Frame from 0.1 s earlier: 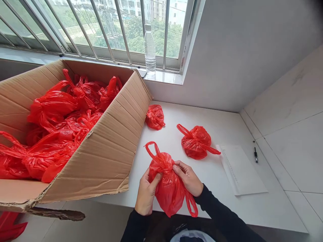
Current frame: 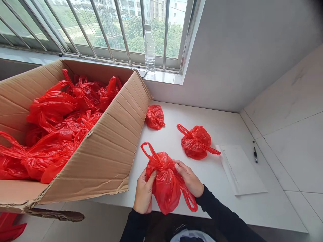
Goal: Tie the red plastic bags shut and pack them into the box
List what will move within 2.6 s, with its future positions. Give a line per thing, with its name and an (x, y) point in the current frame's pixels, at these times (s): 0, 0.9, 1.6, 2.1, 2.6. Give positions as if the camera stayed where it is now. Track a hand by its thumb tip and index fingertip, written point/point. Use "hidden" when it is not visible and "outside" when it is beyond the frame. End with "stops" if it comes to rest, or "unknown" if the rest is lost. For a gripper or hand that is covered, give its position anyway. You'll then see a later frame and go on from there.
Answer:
red plastic bag with long loop handles: (166, 182) (168, 184) (167, 176) (167, 175) (167, 178)
left hand: (158, 170)/(157, 161) (161, 171)/(163, 166) (163, 173)/(164, 165) (170, 180)/(167, 167) (167, 178)/(165, 171)
right hand: (176, 165)/(169, 163) (174, 170)/(170, 172) (177, 165)/(173, 164) stops

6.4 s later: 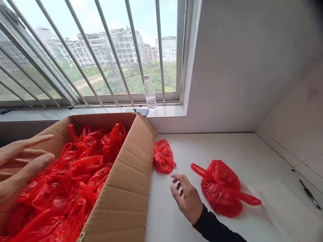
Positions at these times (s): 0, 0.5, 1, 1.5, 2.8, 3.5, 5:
small knotted red plastic bag: (164, 157) (178, 193) outside outside outside outside (210, 240)
right hand: (172, 189)/(170, 179) (191, 215)/(183, 207) outside outside outside/(213, 241) outside/(216, 235) outside/(222, 235)

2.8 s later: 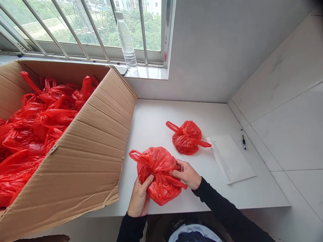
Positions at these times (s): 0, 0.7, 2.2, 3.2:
small knotted red plastic bag: (159, 175) (164, 170) (165, 164) (166, 177)
left hand: (154, 174)/(151, 165) (158, 173)/(156, 162) (165, 176)/(159, 163) (165, 178)/(160, 164)
right hand: (170, 173)/(167, 165) (174, 170)/(169, 162) (175, 174)/(174, 162) (173, 164)/(170, 160)

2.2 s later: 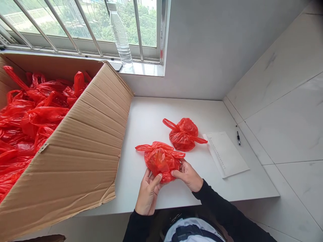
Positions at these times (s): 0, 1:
small knotted red plastic bag: (161, 161) (163, 174)
right hand: (171, 171)/(170, 159) (170, 161)/(167, 158)

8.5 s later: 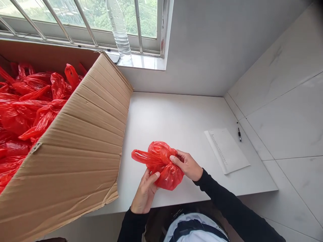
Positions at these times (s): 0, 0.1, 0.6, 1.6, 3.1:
round knotted red plastic bag: (165, 165) (163, 163) (160, 166) (162, 162) (158, 161)
left hand: (158, 170)/(158, 158) (160, 171)/(156, 157) (155, 167)/(152, 155) (159, 170)/(158, 161) (160, 168)/(157, 161)
right hand: (172, 157)/(166, 158) (171, 159)/(166, 157) (169, 165)/(164, 156) (168, 164)/(166, 153) (166, 167)/(165, 158)

